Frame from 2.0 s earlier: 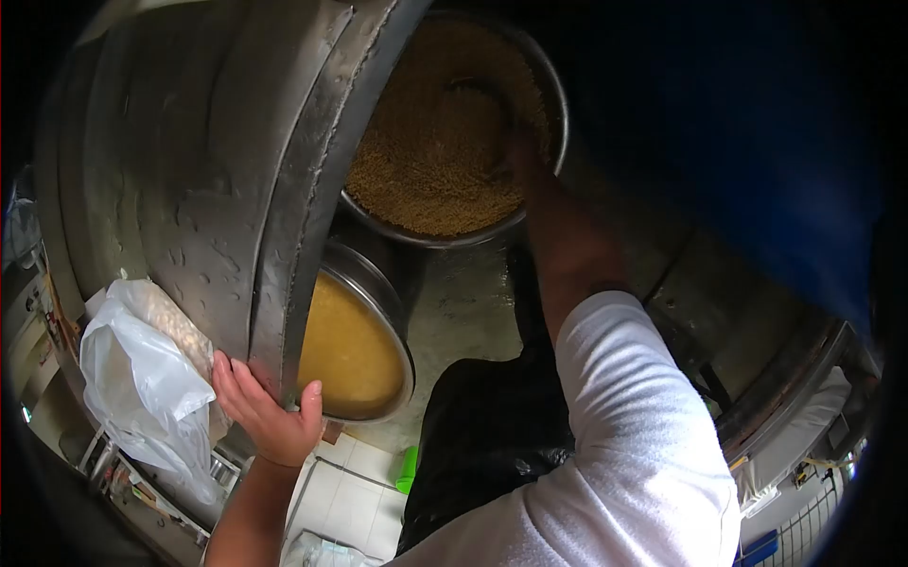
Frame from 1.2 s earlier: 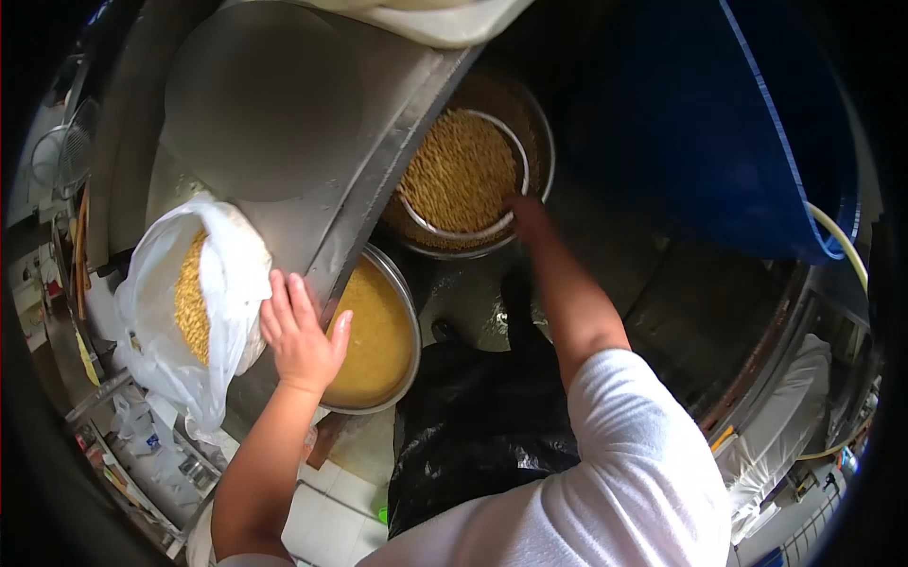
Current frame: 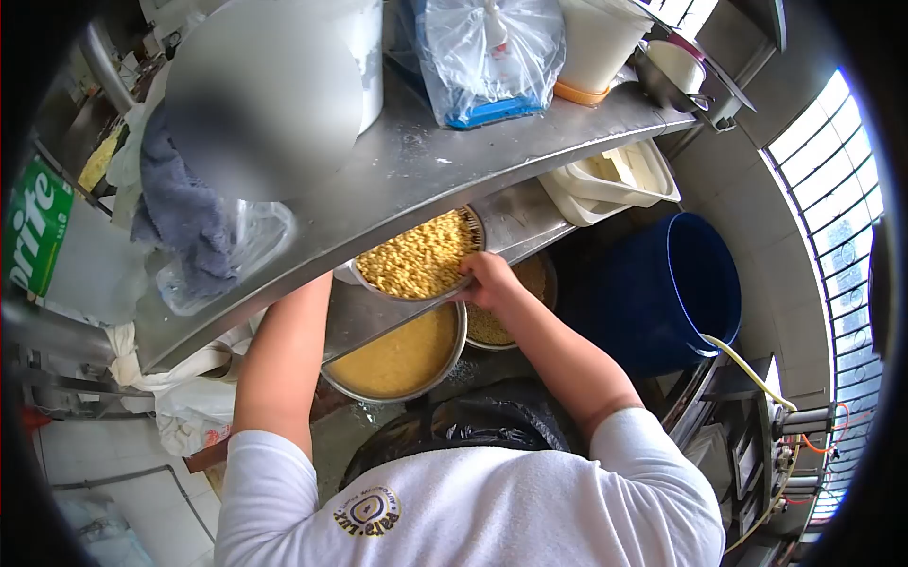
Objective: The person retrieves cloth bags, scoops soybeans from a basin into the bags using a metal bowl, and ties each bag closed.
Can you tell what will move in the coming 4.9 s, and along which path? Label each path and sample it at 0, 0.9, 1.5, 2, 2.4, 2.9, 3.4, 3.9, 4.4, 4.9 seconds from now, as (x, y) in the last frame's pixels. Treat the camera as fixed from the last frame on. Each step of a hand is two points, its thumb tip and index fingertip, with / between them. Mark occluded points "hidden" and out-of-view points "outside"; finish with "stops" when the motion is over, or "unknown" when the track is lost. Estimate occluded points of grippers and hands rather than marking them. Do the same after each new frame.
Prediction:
small perforated metal bowl: (418, 252) (344, 263) (426, 227) (477, 207) (467, 205) stops
white bag of soybeans: (349, 272) (345, 295) (353, 282) (358, 261) stops
large steel basin: (397, 350) (397, 350) (397, 350) (397, 350) (397, 351) (393, 359) (416, 360) (479, 369) (513, 365) (526, 361)
left hand: (362, 186)/(356, 171) (235, 253)/(243, 239) (274, 261)/(272, 254) (371, 368)/(370, 369) (343, 365)/(325, 359) (332, 341)/(322, 341) (323, 342)/(327, 343) (404, 338)/(403, 352) (446, 328)/(440, 342) (457, 324)/(454, 334)
right hand: (462, 265)/(458, 257) (346, 234)/(340, 217) (481, 223)/(484, 184) (518, 226)/(512, 224) (479, 309)/(485, 313) (457, 292)/(461, 301) (489, 313)/(492, 323) (570, 341)/(570, 351) (598, 343)/(602, 352) (607, 328)/(610, 336)

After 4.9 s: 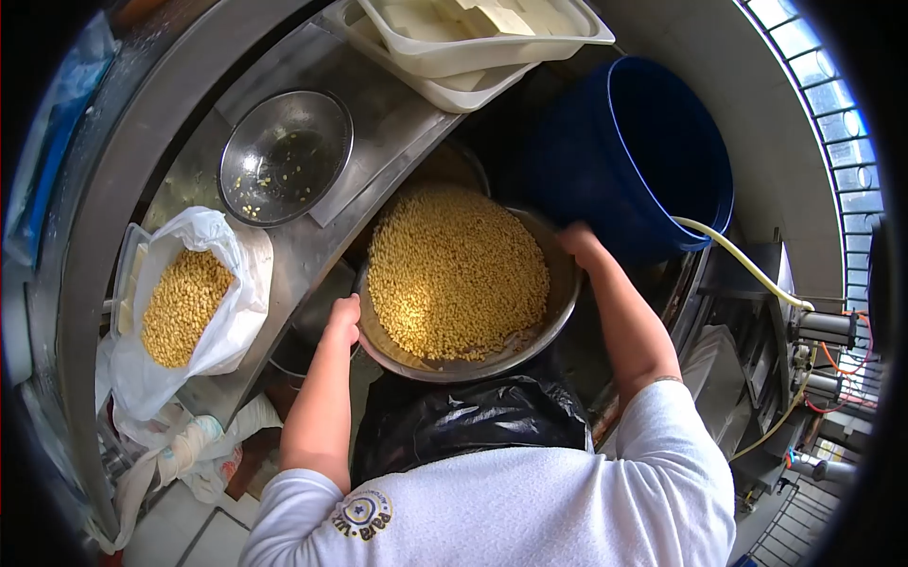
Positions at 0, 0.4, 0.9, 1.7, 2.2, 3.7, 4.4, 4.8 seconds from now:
small perforated metal bowl: (287, 157) (287, 157) (287, 157) (287, 157) (287, 157) (287, 157) (287, 157) (303, 173)
large steel basin: (468, 288) (471, 263) (454, 236) (459, 232) (451, 230) (473, 295) (331, 330) (326, 332)
left hand: (356, 291)/(361, 300) (358, 284)/(369, 287) (358, 284)/(360, 278) (369, 280)/(375, 272) (361, 292)/(363, 284) (363, 329)/(372, 326) (302, 393)/(301, 393) (319, 398)/(322, 408)
right hand: (552, 233)/(560, 241) (556, 192)/(552, 192) (525, 160)/(527, 159) (519, 157)/(519, 155) (536, 159)/(532, 152) (547, 239)/(545, 239) (336, 265)/(358, 242) (314, 183)/(322, 188)

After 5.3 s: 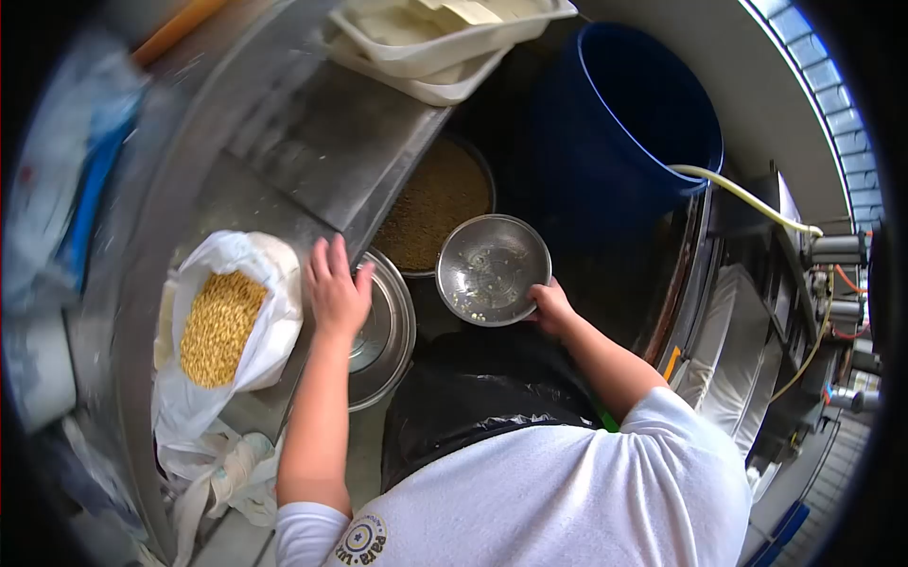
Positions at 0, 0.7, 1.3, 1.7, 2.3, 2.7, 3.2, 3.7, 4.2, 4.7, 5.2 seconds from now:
small perforated metal bowl: (492, 269) (467, 139) (465, 175) (455, 192) (447, 190) (474, 210) (470, 265) (229, 342) (219, 347) (204, 366) (196, 314)
white bag of soybeans: (227, 326) (227, 326) (227, 326) (227, 326) (227, 326) (227, 326) (227, 326) (250, 372) (240, 376) (241, 364) (236, 348)
left hand: (367, 265)/(339, 237) (375, 226)/(345, 188) (384, 221)/(350, 186) (382, 223)/(348, 189) (378, 229)/(345, 191) (376, 230)/(341, 196) (177, 408)/(149, 411) (156, 418)/(155, 404) (152, 459)/(146, 449) (144, 455)/(138, 435) (142, 448)/(134, 426)
right hand: (527, 290)/(526, 274) (482, 148)/(478, 130) (487, 178)/(492, 168) (480, 191)/(486, 184) (470, 208)/(469, 210) (505, 243)/(502, 235) (539, 300)/(525, 271) (244, 311)/(244, 300) (193, 304)/(187, 284) (201, 349)/(186, 322) (203, 324)/(180, 312)

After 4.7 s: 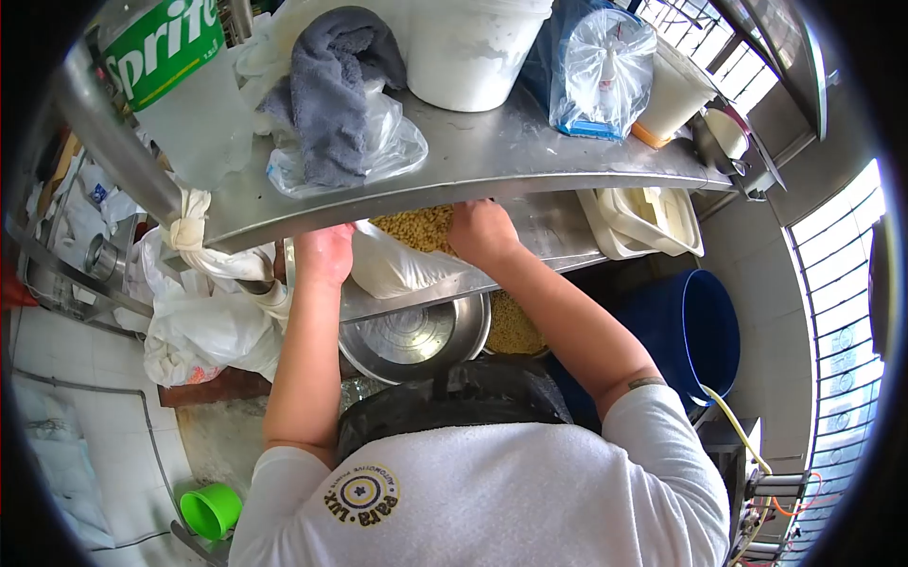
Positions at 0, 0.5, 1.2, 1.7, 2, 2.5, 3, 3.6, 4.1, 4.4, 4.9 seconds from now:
small perforated metal bowl: (423, 224) (482, 203) (561, 361) (559, 336) (551, 320) (517, 314) (550, 320) (556, 342) (471, 234) (435, 215) (434, 208)
white bag of soybeans: (409, 255) (413, 245) (416, 230) (416, 230) (416, 230) (416, 230) (416, 230) (416, 230) (403, 264) (412, 256) (414, 245)
left hand: (318, 190)/(328, 180) (334, 187)/(346, 173) (496, 304)/(489, 285) (531, 264)/(510, 228) (528, 262)/(513, 230) (518, 256)/(511, 234) (517, 250)/(511, 239) (560, 310)/(557, 291) (382, 205)/(376, 206) (347, 209)/(348, 195) (327, 202)/(332, 192)
right hand: (459, 216)/(460, 196) (501, 211)/(491, 191) (581, 386)/(580, 379) (572, 349)/(590, 340) (561, 332)/(574, 325) (530, 330)/(541, 325) (564, 342)/(566, 337) (583, 372)/(586, 356) (538, 238)/(530, 234) (487, 194)/(489, 185) (488, 208)/(483, 192)

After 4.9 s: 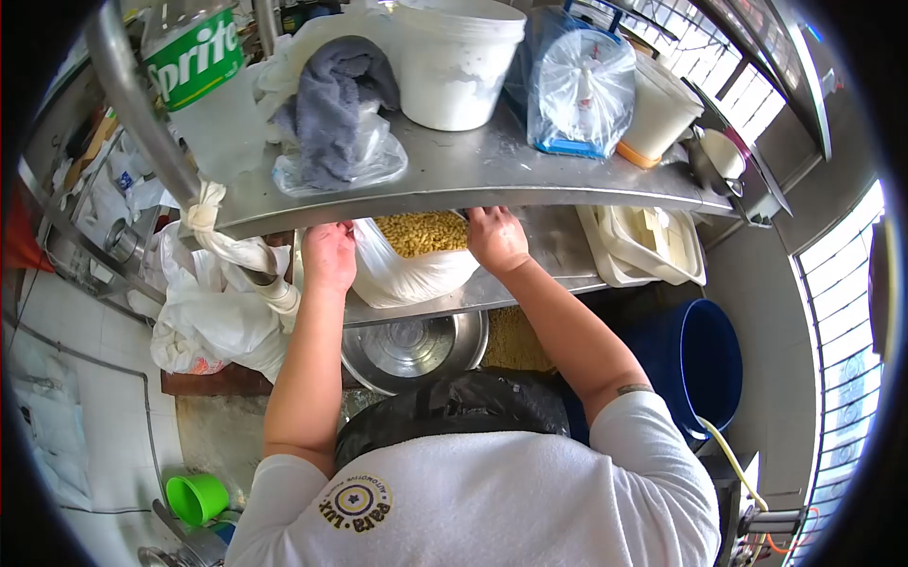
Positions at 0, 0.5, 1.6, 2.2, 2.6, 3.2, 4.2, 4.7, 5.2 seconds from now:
small perforated metal bowl: (433, 224) (504, 228) hidden (535, 337) stops
white bag of soybeans: (411, 258) (408, 257) (422, 254) (411, 273) (422, 286) (423, 289) (409, 284) stops
left hand: (328, 208)/(334, 199) (351, 221)/(347, 208) (386, 210)/(374, 219) (332, 229)/(334, 230) (410, 221)/(394, 218) (405, 240)/(401, 231) (381, 273)/(376, 273) (413, 264)/(410, 260) (406, 264)/(409, 257)
right hand: (477, 224)/(473, 209) (535, 248)/(546, 235) (492, 220)/(497, 218) (459, 237)/(459, 216) (399, 226)/(396, 208) (417, 272)/(415, 270) (430, 263)/(434, 257) (418, 277)/(414, 279) (417, 267)/(414, 271)

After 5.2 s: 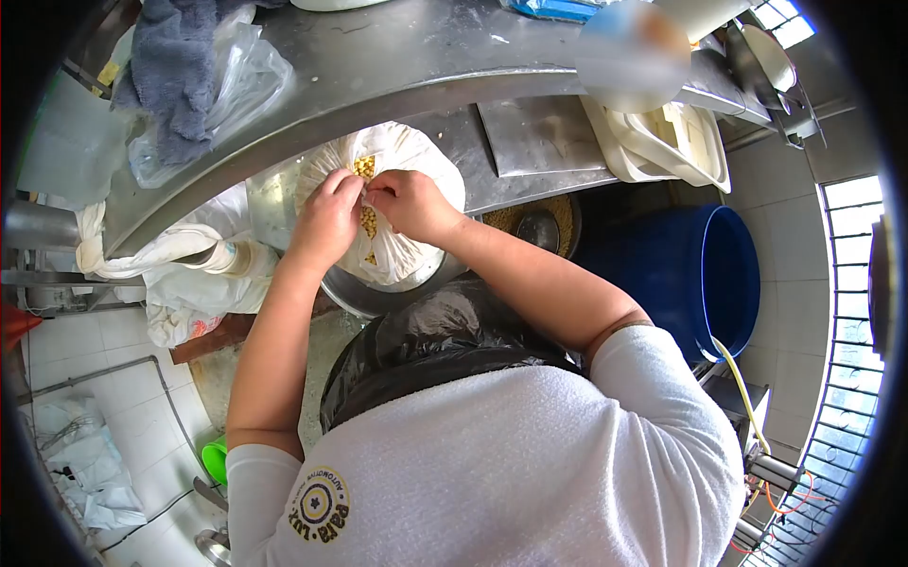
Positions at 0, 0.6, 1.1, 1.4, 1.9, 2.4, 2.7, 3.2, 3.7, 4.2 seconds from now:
white bag of soybeans: (383, 206) (380, 203) (378, 208) (382, 189) (382, 173) stops
left hand: (356, 193)/(359, 182) (346, 200)/(332, 202) (374, 268)/(382, 284) (375, 227)/(386, 238) (340, 371)/(337, 379) (294, 499)/(292, 501) (253, 496)/(247, 493) (181, 488)/(188, 497) (118, 492)/(119, 498) (154, 483)/(155, 485)
right hand: (372, 193)/(370, 197) (411, 185)/(409, 181) (438, 135)/(436, 130) (465, 157)/(466, 154) (549, 226)/(561, 222) (325, 377)/(339, 359) (246, 423)/(238, 414) (148, 421)/(151, 414) (132, 424)/(135, 418) (133, 435)/(139, 430)

